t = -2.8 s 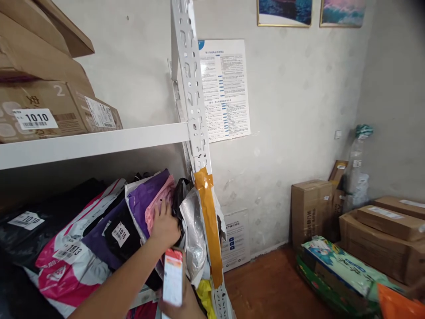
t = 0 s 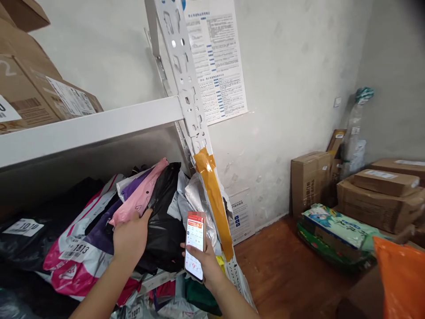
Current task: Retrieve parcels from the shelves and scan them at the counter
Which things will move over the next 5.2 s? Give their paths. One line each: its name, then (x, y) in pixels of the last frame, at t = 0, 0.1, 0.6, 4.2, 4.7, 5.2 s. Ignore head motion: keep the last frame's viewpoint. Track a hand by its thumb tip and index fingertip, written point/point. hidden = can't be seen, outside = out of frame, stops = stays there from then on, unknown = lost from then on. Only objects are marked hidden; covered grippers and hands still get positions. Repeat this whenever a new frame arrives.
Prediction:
left hand: (139, 217)/(148, 210) (135, 224)/(145, 214) (137, 226)/(144, 214) outside unknown

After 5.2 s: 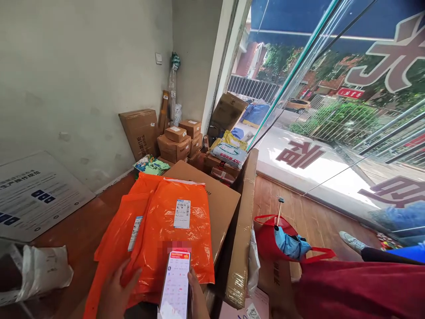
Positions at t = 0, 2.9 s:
smartphone: (176, 285) (159, 261)
orange mailer bag: (176, 230) (207, 211)
right hand: (189, 272)/(180, 265) (176, 245)/(161, 247)

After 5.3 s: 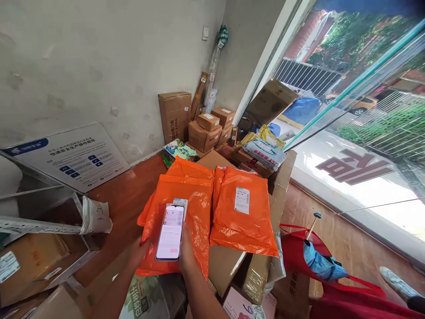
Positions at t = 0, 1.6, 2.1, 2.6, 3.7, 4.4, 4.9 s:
smartphone: (171, 232) hidden (200, 238) (180, 207) (184, 214) (222, 258) (256, 266)
orange mailer bag: (183, 217) (218, 189) (241, 209) stops
orange mailer bag: (186, 168) (186, 168) (176, 202) (181, 206) (180, 205) (181, 210) (181, 210)
left hand: (152, 236)/(152, 240) (210, 191)/(213, 189) (163, 208)/(150, 202) (165, 222)/(163, 223) (182, 190)/(182, 198) (198, 218)/(196, 216) (216, 215)/(212, 206)

